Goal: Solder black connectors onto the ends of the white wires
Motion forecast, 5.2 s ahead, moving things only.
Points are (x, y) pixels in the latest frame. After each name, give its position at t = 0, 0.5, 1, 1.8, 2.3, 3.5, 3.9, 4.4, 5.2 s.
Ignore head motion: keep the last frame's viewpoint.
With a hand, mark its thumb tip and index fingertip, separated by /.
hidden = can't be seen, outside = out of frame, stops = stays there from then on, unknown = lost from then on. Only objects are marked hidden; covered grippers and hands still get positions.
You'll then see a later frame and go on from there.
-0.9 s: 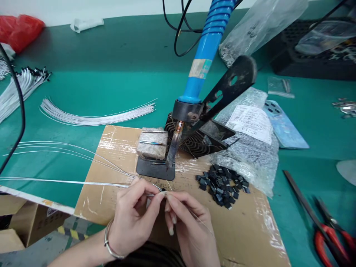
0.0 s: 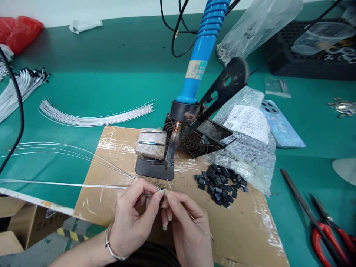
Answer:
small black connector: hidden (200, 187) (201, 186) (197, 192) (199, 190) (200, 199) (201, 199) (188, 192) (169, 190)
thin silver solder wire: (189, 214) (223, 217) (225, 217) (223, 214) (217, 210) (243, 225) (240, 234) (226, 215) (209, 218)
left hand: (157, 192)/(159, 201) (156, 187)/(157, 197) (154, 187)/(157, 196) (154, 186)/(154, 196) (155, 186)/(154, 195) (159, 189)/(157, 197) (157, 190)/(157, 198) (158, 188)/(158, 198) (164, 194)/(162, 202)
right hand: (168, 196)/(161, 198) (202, 188)/(204, 188) (203, 188)/(203, 186) (208, 191)/(204, 188) (200, 191)/(199, 188) (214, 186)/(205, 189) (205, 196)/(201, 198) (191, 193)/(189, 194) (170, 184)/(171, 196)

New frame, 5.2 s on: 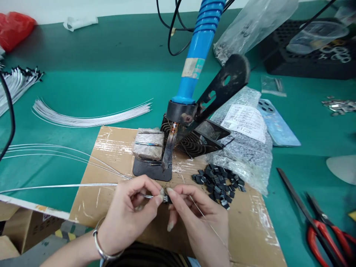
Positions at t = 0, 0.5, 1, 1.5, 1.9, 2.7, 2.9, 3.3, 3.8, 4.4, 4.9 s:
white wire strands: (82, 185) (83, 184) (83, 184) (82, 181) (82, 179) (85, 172) (85, 171) stops
small black connector: (166, 191) (166, 191) (169, 193) (166, 187) (165, 184) (165, 175) stops
thin silver solder wire: (207, 220) (203, 219) (203, 220) (205, 229) (193, 222) (193, 208) stops
left hand: (161, 196)/(159, 204) (160, 196)/(159, 204) (162, 196)/(161, 203) (160, 187)/(158, 193) (158, 184)/(157, 190) (159, 175)/(159, 181) (158, 174)/(159, 179) stops
right hand: (168, 186)/(169, 197) (168, 186)/(169, 197) (175, 186)/(169, 194) (188, 198)/(188, 217) (172, 200)/(175, 217) (178, 185)/(179, 201) (177, 184)/(179, 200) stops

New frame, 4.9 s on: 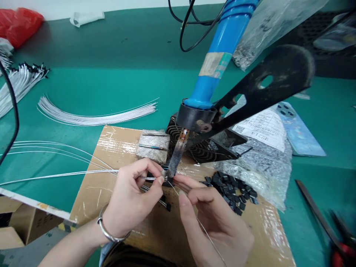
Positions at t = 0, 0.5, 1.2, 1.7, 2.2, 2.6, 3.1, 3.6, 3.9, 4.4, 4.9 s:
right hand: (180, 192)/(183, 208) (178, 193)/(181, 208) (178, 193)/(180, 207) (176, 193)/(180, 207) (174, 194)/(178, 204) (176, 195)/(179, 206) (174, 194)/(177, 204) stops

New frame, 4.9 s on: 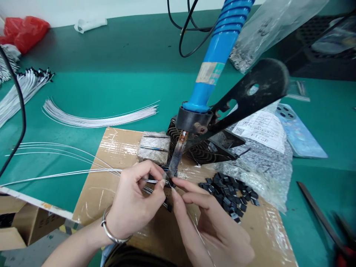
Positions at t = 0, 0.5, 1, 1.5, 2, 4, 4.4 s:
white wire strands: (85, 171) (84, 171) (84, 171) (84, 171) (84, 171) (93, 160) hidden
white wire strands: hidden hidden hidden hidden hidden (92, 126) (98, 167)
small black connector: (170, 182) (170, 182) (170, 182) (170, 182) (170, 182) (162, 201) (162, 201)
thin silver solder wire: (195, 225) (195, 226) (195, 226) (195, 226) (195, 226) hidden (207, 234)
left hand: (161, 180)/(164, 189) (162, 181)/(163, 188) (161, 182)/(163, 189) (162, 182)/(163, 191) (161, 182)/(163, 190) (100, 120)/(101, 126) (117, 187)/(108, 192)

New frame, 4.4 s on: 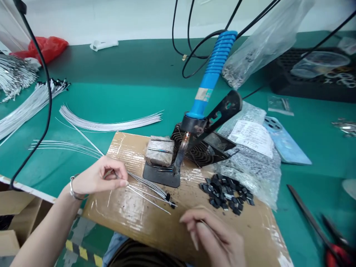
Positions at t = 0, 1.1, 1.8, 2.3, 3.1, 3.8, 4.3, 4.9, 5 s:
white wire strands: (111, 165) (108, 167) (106, 168) (107, 168) (106, 168) (106, 169) (103, 173) (98, 179) (98, 179)
thin silver solder wire: (209, 226) (196, 224) (197, 211) (194, 212) (194, 210) (194, 211) (193, 211) stops
left hand: (128, 183)/(119, 187) (163, 202)/(163, 211) (165, 195)/(161, 200) (166, 195)/(161, 202) (164, 198)/(161, 209) (164, 194)/(161, 206) (163, 194)/(162, 207) (163, 190)/(160, 199) (164, 191)/(160, 201)
right hand: (193, 215)/(184, 226) (171, 205)/(170, 217) (178, 195)/(169, 195) (172, 197)/(166, 196) (175, 199)/(170, 209) (176, 199)/(167, 205) (175, 196)/(168, 202) (174, 197)/(167, 197) (172, 196)/(166, 197)

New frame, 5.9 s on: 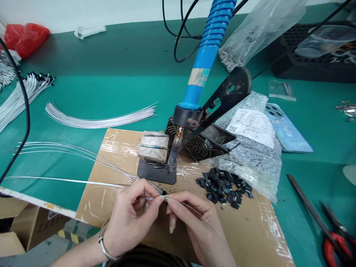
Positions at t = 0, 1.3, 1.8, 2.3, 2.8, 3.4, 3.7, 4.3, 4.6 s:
small black connector: hidden (202, 183) (202, 181) (200, 188) (180, 194) (169, 192) stops
thin silver solder wire: (192, 208) hidden (229, 223) (233, 215) (215, 216) (206, 218) (205, 216) stops
left hand: (159, 195)/(157, 206) (157, 189)/(156, 200) (156, 190)/(159, 196) (158, 189)/(162, 198) (157, 188)/(158, 197) (162, 193)/(162, 201) (163, 192)/(162, 200) stops
right hand: (167, 198)/(165, 209) (185, 199)/(175, 192) (203, 185)/(202, 183) (202, 192)/(200, 188) (180, 190)/(179, 193) (172, 188)/(170, 195) (171, 188)/(170, 195) (172, 189)/(171, 195) (175, 188)/(175, 198)

